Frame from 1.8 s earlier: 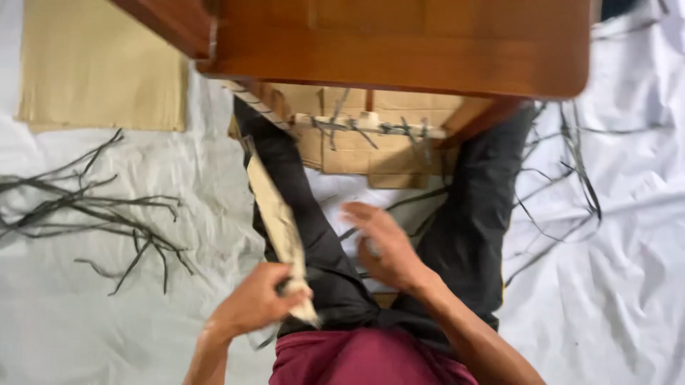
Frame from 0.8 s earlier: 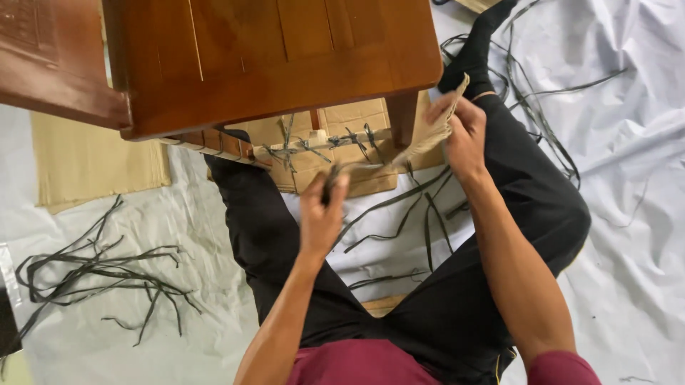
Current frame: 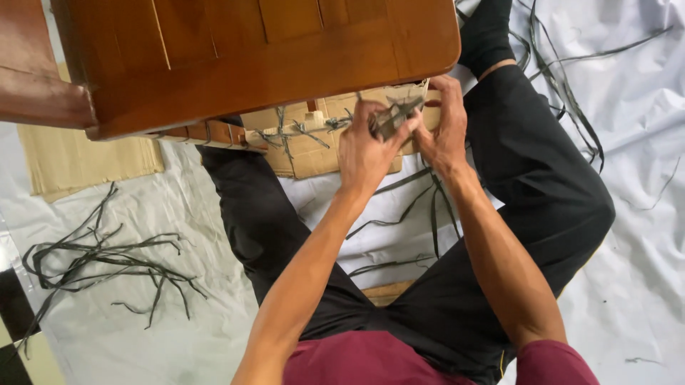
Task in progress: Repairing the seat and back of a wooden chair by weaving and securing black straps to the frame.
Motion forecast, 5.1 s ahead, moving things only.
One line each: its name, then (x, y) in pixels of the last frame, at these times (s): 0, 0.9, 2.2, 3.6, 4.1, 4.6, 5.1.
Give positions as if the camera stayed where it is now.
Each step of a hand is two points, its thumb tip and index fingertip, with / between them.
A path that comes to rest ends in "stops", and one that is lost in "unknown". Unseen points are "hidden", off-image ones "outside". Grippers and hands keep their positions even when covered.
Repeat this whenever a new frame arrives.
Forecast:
folded cardboard strip: (408, 115) (411, 110) (408, 114) (383, 99) (385, 85) (394, 81) (402, 76)
wide black strap: (392, 115) (403, 100) (378, 126) (368, 130) (374, 98) (410, 119) (419, 124)
left hand: (412, 121)/(380, 113) (399, 104)/(383, 94) (374, 74)/(379, 71) (367, 126)/(390, 122) (404, 137)/(414, 128) (398, 116)/(407, 88) (396, 96)/(393, 97)
right hand: (413, 110)/(425, 79) (493, 83)/(489, 91) (398, 101)/(416, 76) (415, 102)/(407, 88) (400, 117)/(396, 90) (403, 117)/(400, 109) (406, 109)/(409, 101)

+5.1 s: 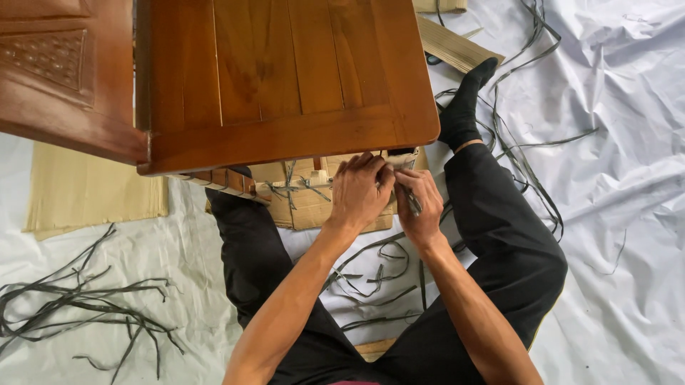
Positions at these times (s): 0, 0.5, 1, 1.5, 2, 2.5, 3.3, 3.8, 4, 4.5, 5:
wide black strap: (407, 192) (406, 180) (409, 163) (414, 161) (402, 160) (402, 158) (403, 158) (402, 159) stops
left hand: (388, 169)/(385, 170) (378, 172)/(377, 167) (350, 151)/(347, 147) (355, 141)/(348, 137) (369, 176)/(371, 181) (375, 174)/(369, 171) (397, 163)/(399, 170) (397, 162)/(396, 172) (398, 162)/(399, 169) (398, 164)/(401, 169) (393, 166)/(395, 169)
right hand: (395, 180)/(399, 174) (406, 176)/(408, 174) (432, 166)/(428, 167) (449, 172)/(440, 182) (399, 165)/(384, 166) (397, 165)/(394, 178) (402, 176)/(402, 173) (413, 168)/(413, 164) (412, 166)/(415, 165) (419, 166)/(411, 166) (403, 168)/(403, 166)

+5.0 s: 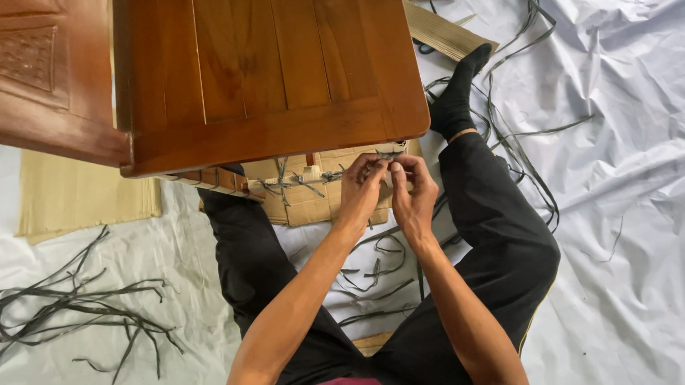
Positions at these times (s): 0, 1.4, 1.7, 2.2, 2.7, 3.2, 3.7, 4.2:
wide black strap: (390, 155) (399, 158) (397, 154) (402, 153) (403, 157) (401, 161) (406, 163) (397, 162)
right hand: (395, 164)/(396, 162) (411, 158)/(412, 160) (416, 144)/(419, 148) (423, 142)/(418, 159) (428, 138)/(423, 164) (409, 170)/(406, 174) (409, 168)/(404, 164) (400, 161)/(404, 158)

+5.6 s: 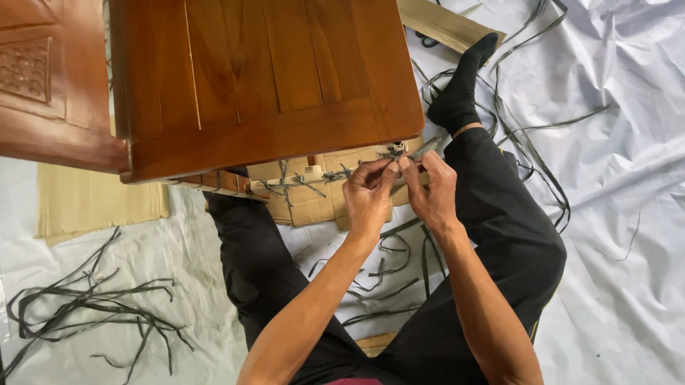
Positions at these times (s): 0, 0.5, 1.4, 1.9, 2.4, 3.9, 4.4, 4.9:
wide black strap: (406, 155) (416, 150) (427, 123) stops
thin black strap: (398, 249) (398, 249) (398, 249) (389, 221) (394, 218) (360, 140) (369, 131) (374, 156)
left hand: (394, 165)/(392, 162) (386, 162)/(384, 166) (360, 259)/(358, 247) (354, 226)/(347, 212) (355, 237)/(348, 223) (387, 103)/(383, 98) (381, 148)/(380, 149) (388, 168)/(387, 166)
right hand: (403, 159)/(406, 159) (426, 144)/(418, 148) (416, 192)/(415, 194) (418, 213)/(422, 211) (414, 214)/(420, 213) (435, 105)/(431, 101) (416, 153)/(420, 148) (404, 161)/(409, 158)

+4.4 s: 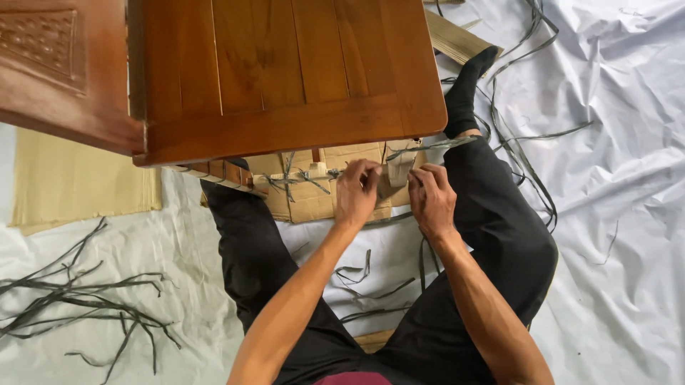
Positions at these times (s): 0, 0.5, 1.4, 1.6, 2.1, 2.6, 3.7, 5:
thin black strap: (394, 167) (398, 192) (411, 180) (411, 179) (410, 174) (416, 171) (418, 151) (429, 164)
left hand: (377, 169)/(375, 170) (383, 189)/(382, 187) (399, 189)/(396, 185) (389, 181)/(396, 167) (394, 178)/(390, 172) (398, 170)/(396, 175) (371, 162)/(370, 165) (401, 167)/(400, 168)
right hand: (411, 176)/(414, 171) (399, 183)/(405, 181) (403, 183)/(398, 173) (404, 183)/(401, 176) (403, 182)/(401, 174) (410, 176)/(411, 173) (430, 148)/(438, 134) (417, 164)/(412, 170)

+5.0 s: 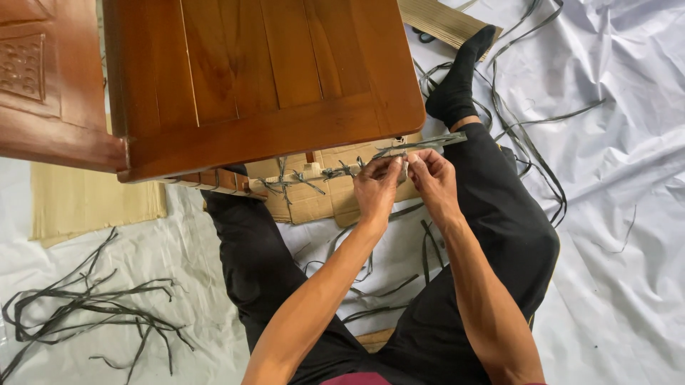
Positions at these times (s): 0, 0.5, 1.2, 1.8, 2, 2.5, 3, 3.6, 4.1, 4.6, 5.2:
right hand: (413, 155)/(408, 162) (406, 167)/(402, 176) (405, 169)/(406, 158) (407, 169)/(406, 161) (407, 165)/(407, 159) (406, 171)/(403, 161) (404, 162)/(405, 155) (399, 168)/(399, 156) (399, 164)/(399, 158) (400, 160)/(404, 160) (404, 156)/(409, 162)

